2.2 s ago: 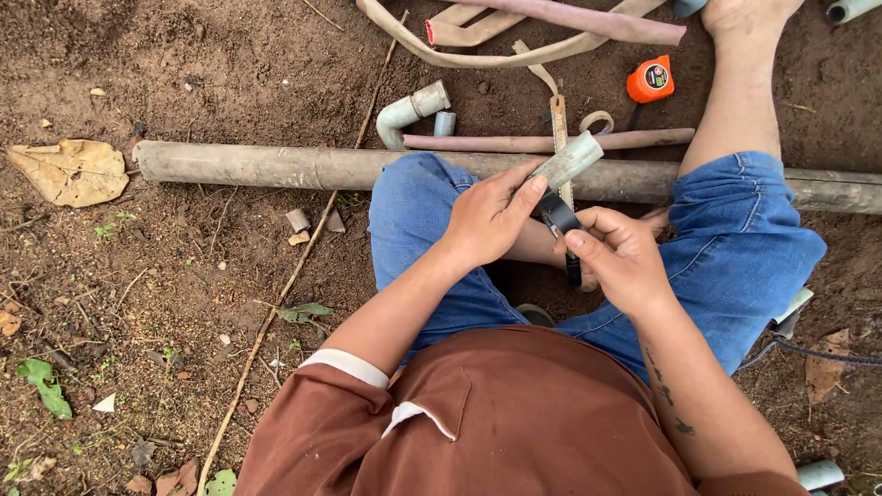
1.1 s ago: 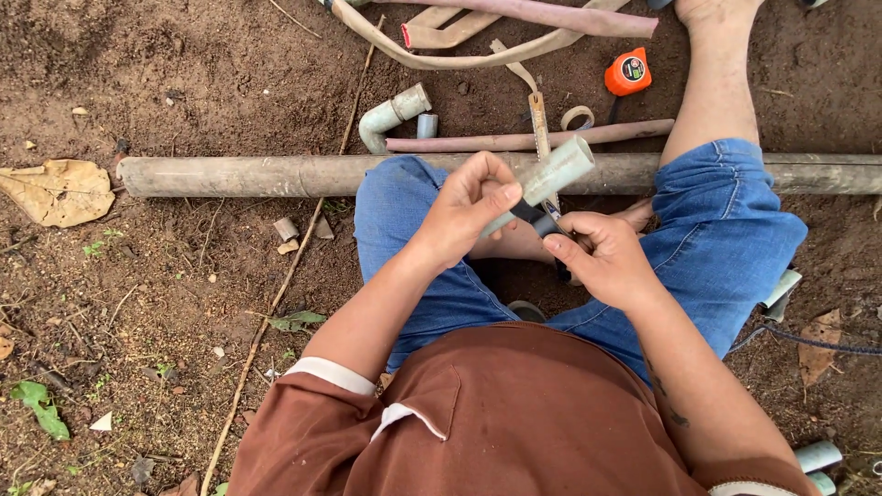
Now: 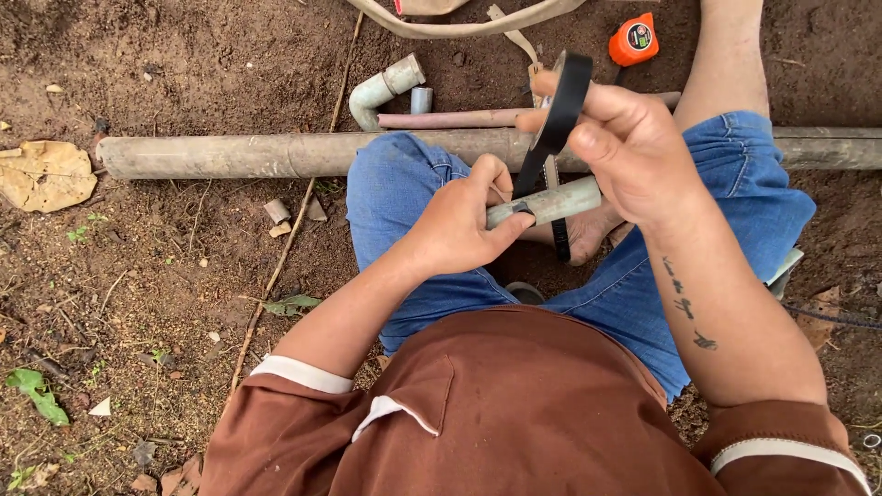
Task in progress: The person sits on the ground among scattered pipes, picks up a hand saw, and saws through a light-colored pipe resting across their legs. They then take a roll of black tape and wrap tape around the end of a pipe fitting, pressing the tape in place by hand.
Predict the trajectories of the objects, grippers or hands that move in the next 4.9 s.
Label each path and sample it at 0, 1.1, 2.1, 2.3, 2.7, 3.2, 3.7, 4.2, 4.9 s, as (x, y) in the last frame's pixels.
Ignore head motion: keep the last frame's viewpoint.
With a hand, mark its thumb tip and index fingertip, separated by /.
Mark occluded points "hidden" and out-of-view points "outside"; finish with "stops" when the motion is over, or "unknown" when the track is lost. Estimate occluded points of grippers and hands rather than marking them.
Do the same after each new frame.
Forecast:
short pale gray pipe piece: (531, 209) (547, 234) (512, 123) (551, 229) (498, 189) (525, 174) (494, 156) (561, 220) (553, 207)
roll of black tape: (566, 94) (543, 198) (526, 246) (546, 181) (542, 162) (527, 226) (520, 195) (570, 127) (556, 150)
left hand: (521, 222)/(500, 195) (514, 267)/(525, 238) (488, 167)/(481, 152) (498, 240)/(509, 237) (474, 211)/(471, 204) (488, 197)/(485, 176) (466, 174)/(462, 163) (512, 228)/(512, 209) (510, 211)/(504, 194)
right hand: (574, 136)/(547, 81) (581, 233)/(554, 166) (554, 295)/(516, 262) (571, 211)/(559, 211) (598, 207)/(515, 168) (565, 235)/(521, 236) (557, 264)/(489, 212) (581, 164)/(546, 145) (576, 169)/(560, 128)

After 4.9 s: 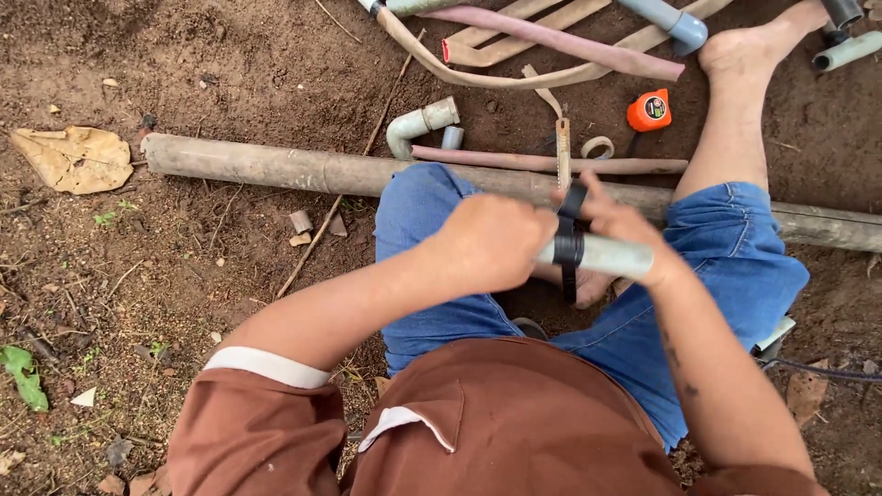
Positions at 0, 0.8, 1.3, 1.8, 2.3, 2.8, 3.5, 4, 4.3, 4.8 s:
short pale gray pipe piece: (571, 251) (580, 236) (537, 159) (537, 243) (542, 184) (512, 193) (521, 218) (540, 235) (506, 223) (509, 184)
roll of black tape: (573, 201) (583, 186) (531, 283) (612, 126) (530, 222) (530, 242) (568, 150) (539, 204) (540, 194) (508, 257)
left hand: (530, 249)/(525, 232) (547, 234)/(535, 216) (494, 164)/(486, 158) (500, 238)/(506, 230) (503, 192)/(502, 178) (479, 200)/(478, 197) (493, 231)/(489, 221) (506, 236)/(508, 220) (483, 231)/(485, 225) (480, 204)/(476, 193)
right hand: (591, 221)/(578, 181) (596, 215)/(571, 182) (554, 335)/(507, 297) (631, 165)/(588, 130) (548, 242)/(518, 227) (540, 299)/(505, 263) (576, 201)/(544, 147) (557, 244)/(538, 233) (568, 235)/(529, 197) (509, 293)/(512, 276)

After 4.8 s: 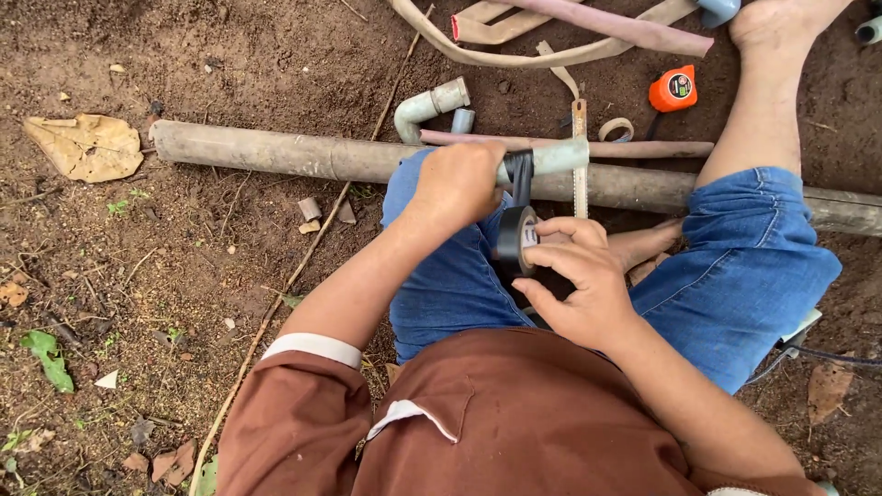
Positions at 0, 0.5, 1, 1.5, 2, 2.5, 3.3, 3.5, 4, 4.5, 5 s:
short pale gray pipe piece: (521, 165) (526, 200) (501, 218) (545, 207) (512, 144) (517, 225) (520, 232) (507, 170) (536, 252) (513, 137) (507, 201)
roll of black tape: (517, 242) (528, 229) (536, 204) (560, 163) (498, 276) (590, 138) (559, 124) (503, 239) (576, 127) (489, 259) (568, 149)
left hand: (491, 186)/(486, 175) (498, 207)/(502, 191) (489, 212)/(484, 205) (502, 212)/(517, 182) (471, 158)/(466, 147) (494, 230)/(484, 219) (487, 221)/(487, 212) (467, 176)/(470, 176) (499, 243)/(503, 231) (473, 157)/(477, 141) (480, 206)/(481, 207)
right hand: (518, 279)/(520, 262) (542, 241)/(530, 229) (547, 256)/(509, 204) (576, 204)/(572, 143) (531, 316)/(484, 289) (585, 183)/(559, 124) (578, 173)/(547, 106) (523, 266)/(481, 249) (584, 169)/(551, 119) (513, 288)/(472, 272) (583, 204)/(549, 143)

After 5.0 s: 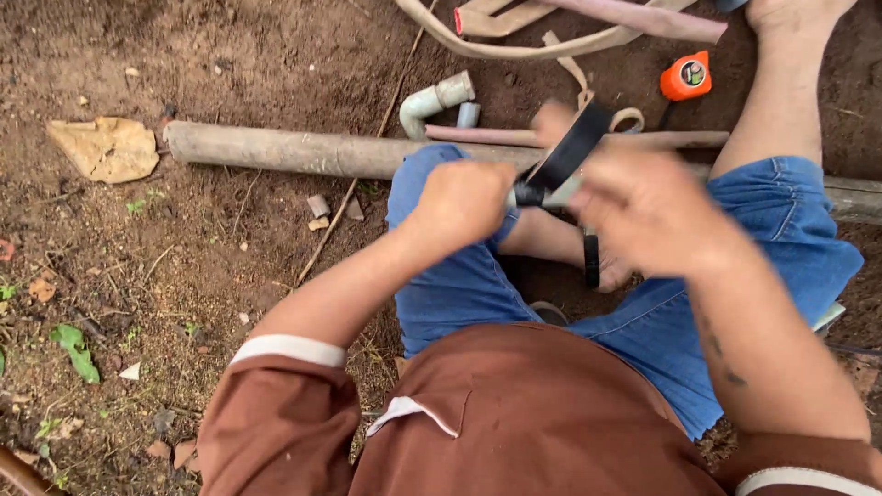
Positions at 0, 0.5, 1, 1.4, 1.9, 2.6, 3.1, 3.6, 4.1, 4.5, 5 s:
short pale gray pipe piece: (524, 194) (538, 199) (533, 191) (521, 153) (494, 147) (413, 137) (407, 117) (408, 84) (421, 95) (432, 99) (445, 112)
roll of black tape: (579, 138) (579, 145) (516, 255) (522, 235) (497, 214) (449, 194) (433, 153) (455, 102) (457, 106) (461, 105) (472, 120)
hand saw with black handle: (590, 248) (590, 248) (590, 248) (590, 248) (590, 248) (582, 192) (582, 229) (546, 188) (561, 197) (566, 203) (565, 203)
left hand: (496, 200)/(497, 201) (501, 208)/(507, 194) (488, 187)/(493, 184) (505, 198)/(502, 172) (490, 206)/(494, 188) (434, 181)/(438, 159) (421, 164)/(427, 142) (432, 111)/(426, 91) (439, 107)/(440, 96) (450, 109)/(457, 90) (464, 128)/(468, 105)
right hand: (597, 195)/(559, 133) (588, 193)/(558, 176) (523, 279)/(487, 259) (520, 283)/(535, 287) (527, 256)/(529, 221) (577, 244)/(586, 242) (625, 285)/(619, 274) (528, 247)/(506, 249) (523, 256)/(504, 264) stops

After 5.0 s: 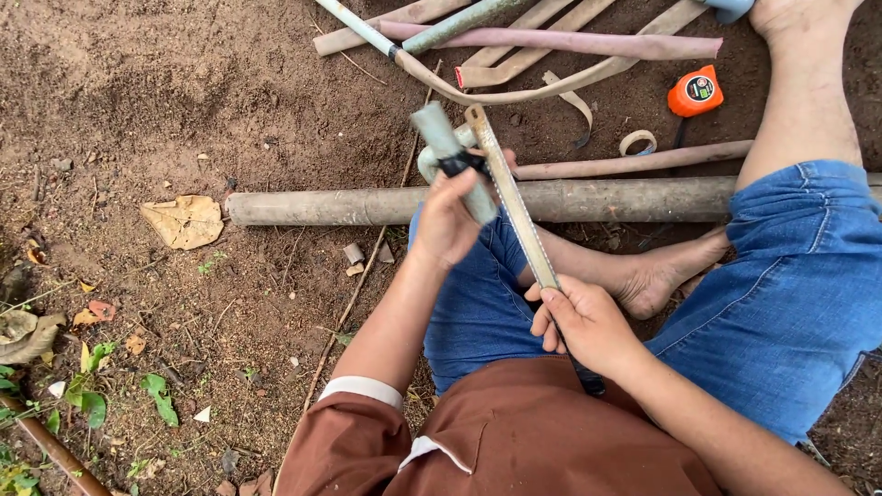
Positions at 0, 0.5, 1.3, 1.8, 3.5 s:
short pale gray pipe piece: (455, 161) (470, 174) (458, 204) (482, 253) (521, 275)
roll of black tape: (481, 165) (494, 175) (492, 205) (526, 220) (681, 74)
hand saw with black handle: (531, 245) (539, 240) (609, 210) (503, 358) (503, 358)
left hand: (474, 173)/(476, 152) (483, 186)/(492, 159) (467, 219)/(472, 187) (494, 278)/(501, 256) (533, 313)/(516, 282)
right hand: (547, 290)/(532, 299) (550, 285)/(532, 291) (639, 243)/(659, 216) (516, 234)/(508, 219) (701, 64)/(715, 22)

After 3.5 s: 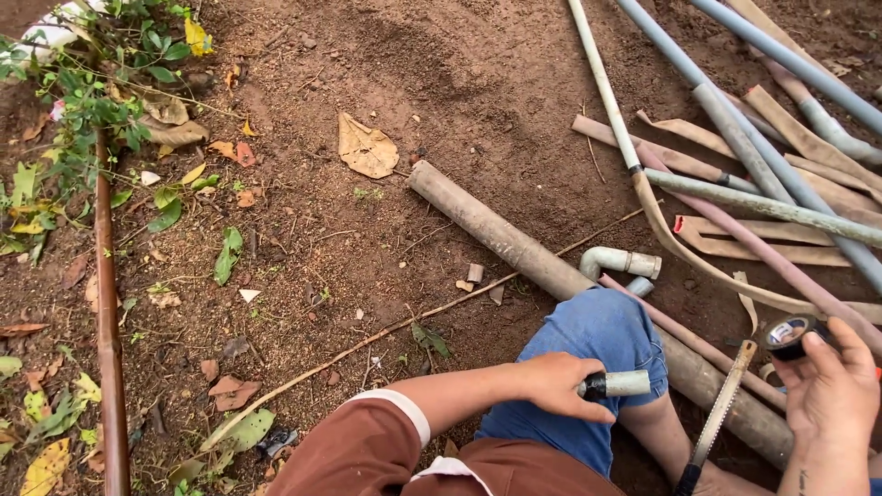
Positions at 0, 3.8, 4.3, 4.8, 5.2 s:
right hand: (817, 341)/(840, 323) (716, 16)/(681, 34) (680, 33)/(679, 34) (671, 45)/(685, 40) (658, 49)/(677, 39)

